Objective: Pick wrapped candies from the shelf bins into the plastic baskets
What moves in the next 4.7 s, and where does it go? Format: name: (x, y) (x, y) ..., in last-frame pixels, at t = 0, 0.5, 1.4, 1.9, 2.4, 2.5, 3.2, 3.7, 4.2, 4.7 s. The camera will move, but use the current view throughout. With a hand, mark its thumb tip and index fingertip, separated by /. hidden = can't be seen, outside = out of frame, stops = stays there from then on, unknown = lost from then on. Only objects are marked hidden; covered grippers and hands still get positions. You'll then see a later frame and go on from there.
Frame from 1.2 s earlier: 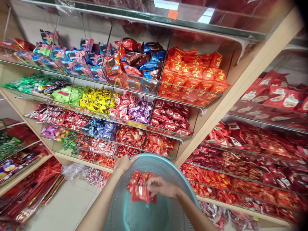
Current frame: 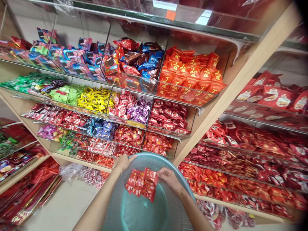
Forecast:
teal plastic basket: (150, 198) (150, 196) (149, 195) (148, 195) (149, 198) (150, 198) (149, 190) (150, 193) (148, 196) (152, 194)
red candy packet: (151, 176) (139, 172) stops
red candy packet: hidden hidden hidden hidden (159, 151) (158, 154) (150, 170) (150, 171) (150, 175) (154, 174)
right hand: (158, 173)/(159, 176) (145, 167)/(147, 168) (159, 149)/(160, 151) (160, 150)/(158, 152) (164, 152)/(163, 155) (162, 157)/(160, 159) (154, 170)/(155, 173) (156, 171)/(155, 176) (156, 173)/(159, 181) (162, 171)/(164, 179)

